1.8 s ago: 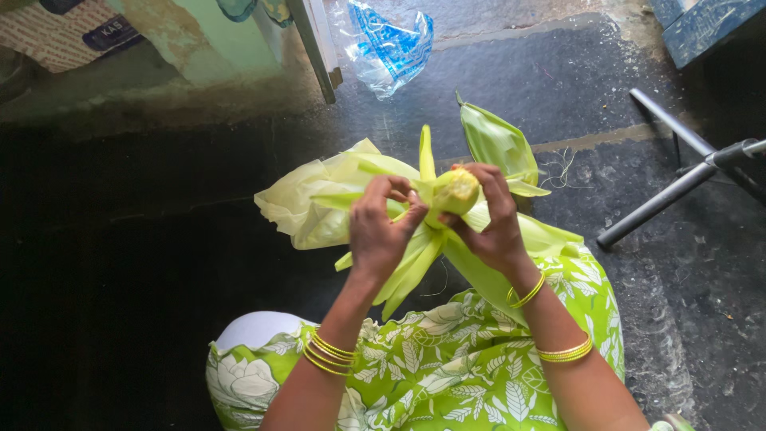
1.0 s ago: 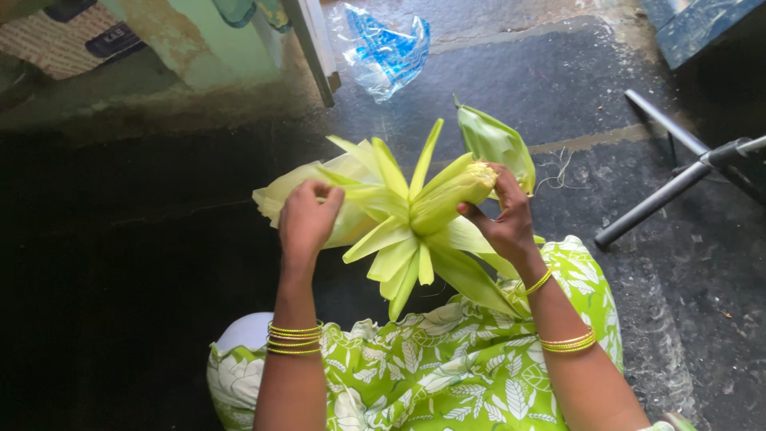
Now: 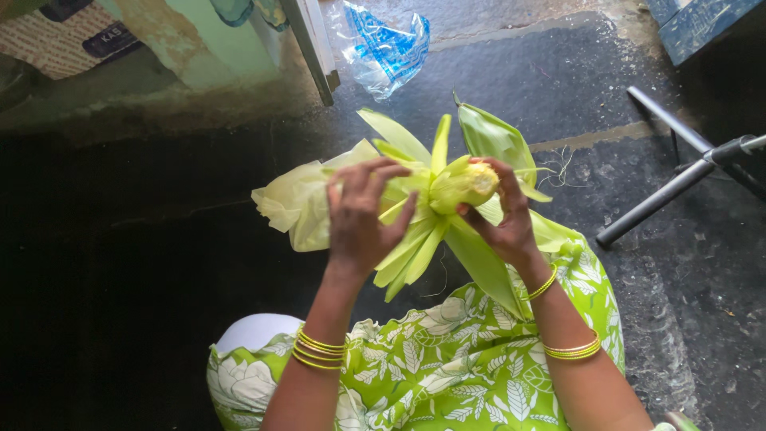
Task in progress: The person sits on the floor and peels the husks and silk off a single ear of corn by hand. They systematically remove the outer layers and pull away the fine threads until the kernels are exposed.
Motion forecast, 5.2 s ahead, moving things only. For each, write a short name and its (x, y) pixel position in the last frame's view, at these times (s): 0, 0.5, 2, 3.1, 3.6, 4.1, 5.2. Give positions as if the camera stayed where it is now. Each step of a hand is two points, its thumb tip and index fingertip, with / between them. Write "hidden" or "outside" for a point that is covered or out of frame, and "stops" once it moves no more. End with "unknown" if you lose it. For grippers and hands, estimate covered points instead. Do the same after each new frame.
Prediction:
ear of corn with green husks: (455, 190) (456, 191) (444, 204) (453, 193) (453, 192) stops
left hand: (415, 196)/(403, 173) (411, 197)/(412, 190) (413, 202)/(405, 197) (453, 219)/(441, 186) (441, 213)/(435, 200) (433, 207)/(426, 198) (442, 209)/(436, 193)
right hand: (457, 210)/(476, 163) (458, 209)/(478, 159) (441, 231)/(452, 179) (443, 217)/(466, 161) (450, 218)/(458, 163) (454, 211)/(462, 163) (443, 208)/(469, 165)

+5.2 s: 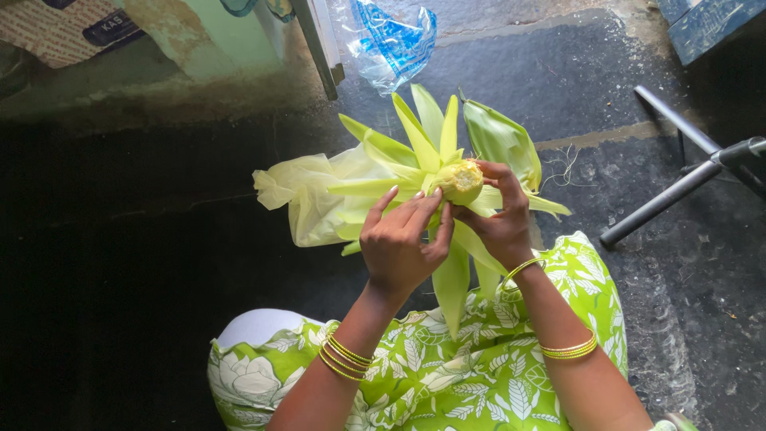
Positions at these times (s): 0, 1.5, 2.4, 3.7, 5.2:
ear of corn with green husks: (456, 187) (475, 177) (470, 178) (458, 186) (459, 184)
left hand: (446, 209)/(440, 192) (362, 205)/(351, 203) (376, 196)/(367, 198) (399, 172)/(393, 163) (429, 192)/(430, 176)
right hand: (447, 208)/(473, 165) (477, 185)/(511, 149) (468, 190)/(500, 151) (458, 207)/(479, 160) (457, 205)/(481, 158)

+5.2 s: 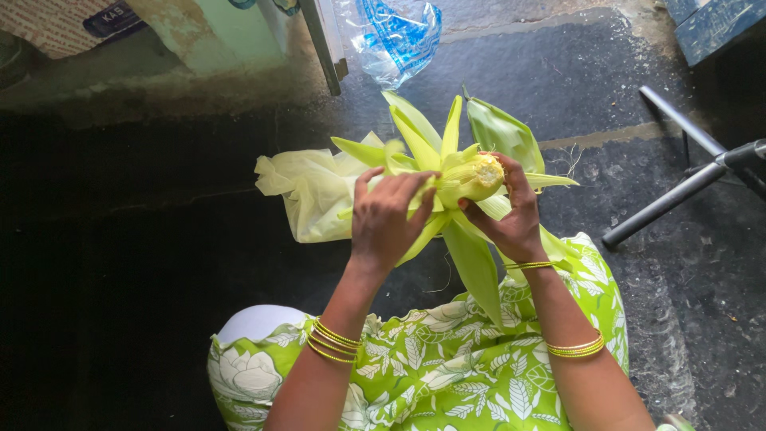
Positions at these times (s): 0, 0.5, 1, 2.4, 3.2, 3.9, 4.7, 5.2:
ear of corn with green husks: (463, 182) (465, 180) (461, 181) (462, 179) (441, 190) (463, 175) (440, 184) (448, 193)
left hand: (433, 190)/(434, 174) (384, 181)/(381, 158) (391, 174)/(374, 137) (410, 222)/(408, 213) (405, 216)/(408, 211) (412, 189)/(405, 160) (424, 202)/(437, 147) (452, 224)/(455, 157)
right hand: (461, 203)/(485, 156) (463, 200)/(491, 154) (456, 204)/(484, 156) (458, 202)/(485, 154) (444, 212)/(462, 165) (455, 196)/(487, 149) (452, 205)/(464, 173) (456, 210)/(477, 192)

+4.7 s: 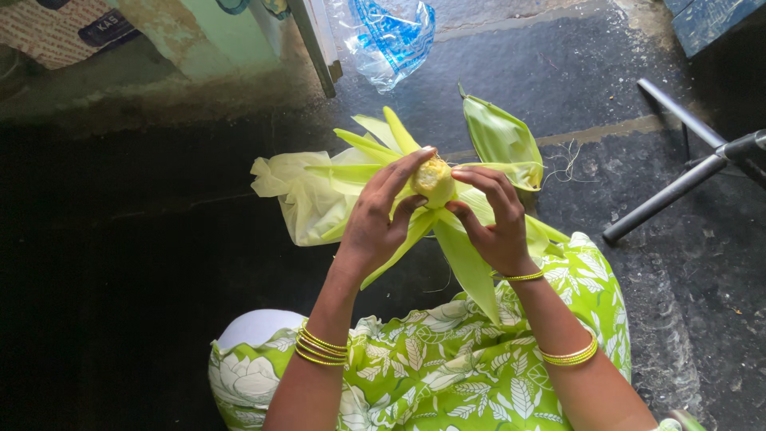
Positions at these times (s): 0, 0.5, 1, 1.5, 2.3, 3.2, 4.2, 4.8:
ear of corn with green husks: (433, 184) (442, 193) (441, 192) (447, 195) stops
left hand: (419, 203)/(428, 147) (446, 224)/(446, 157) (438, 214)/(447, 155) (446, 219)/(457, 161) (446, 222)/(460, 163) (453, 224)/(462, 165) (441, 209)/(460, 175) (422, 216)/(453, 164)
right hand: (447, 205)/(458, 173) (451, 210)/(471, 191) (450, 212)/(465, 199) (460, 205)/(473, 195) (464, 208)/(466, 196) (464, 204)/(480, 195) (462, 202)/(468, 184) (461, 206)/(472, 183)

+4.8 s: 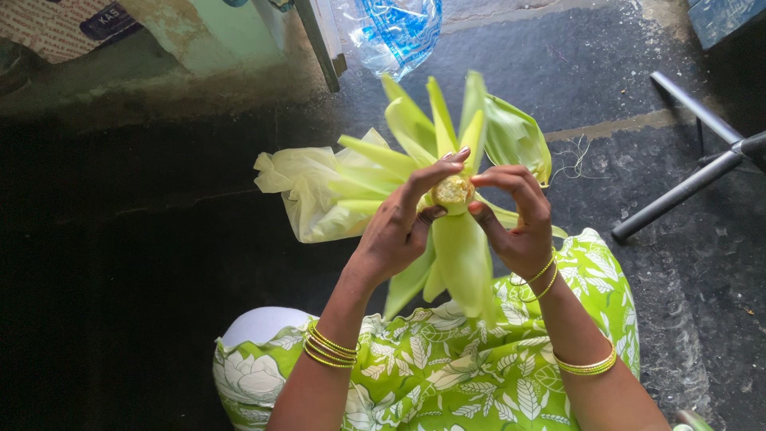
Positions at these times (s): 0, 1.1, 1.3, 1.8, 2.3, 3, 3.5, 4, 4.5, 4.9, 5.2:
ear of corn with green husks: (452, 194) (470, 187) (471, 186) (463, 191) (452, 190) (431, 182) (433, 185) (434, 181) (460, 194) stops
left hand: (426, 215)/(458, 162) (459, 204)/(453, 171) (456, 198)/(457, 173) (437, 209)/(470, 169) (442, 205)/(460, 163) (403, 183)/(416, 140) (410, 188)/(425, 147) (412, 185)/(423, 146) (443, 211)/(469, 171) stops
right hand: (466, 204)/(478, 181) (470, 206)/(488, 167) (472, 203)/(493, 165) (481, 194)/(488, 180) (491, 189)/(489, 179) (471, 223)/(470, 217) (456, 230)/(453, 226) (450, 229)/(443, 218) (487, 187)/(488, 176) (481, 197)/(484, 182) (480, 198)/(489, 186)

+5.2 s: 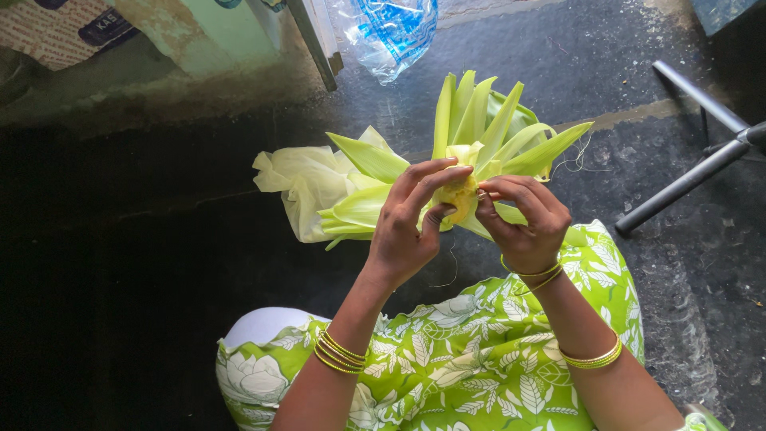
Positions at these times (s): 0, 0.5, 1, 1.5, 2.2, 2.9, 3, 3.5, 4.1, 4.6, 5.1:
ear of corn with green husks: (457, 192) (459, 192) (461, 192) (453, 191) (450, 187) (449, 185) (449, 185) (455, 186) (438, 197) (463, 208) (456, 201)
left hand: (439, 211)/(465, 168) (440, 211)/(469, 170) (452, 214)/(472, 173) (443, 208)/(457, 166) (449, 202)/(447, 159) (451, 204)/(449, 160) (450, 203)/(448, 160) (456, 207)/(452, 164) (458, 207)/(448, 170) (479, 232)/(483, 196) (478, 219)/(466, 186)
right hand: (478, 196)/(487, 183) (484, 190)/(488, 178) (482, 193)/(493, 181) (503, 174)/(496, 167) (480, 191)/(495, 162) (469, 197)/(476, 175) (467, 198)/(475, 173) (481, 189)/(486, 174) (467, 204)/(465, 191) (479, 207)/(488, 183) (497, 185)/(493, 174)

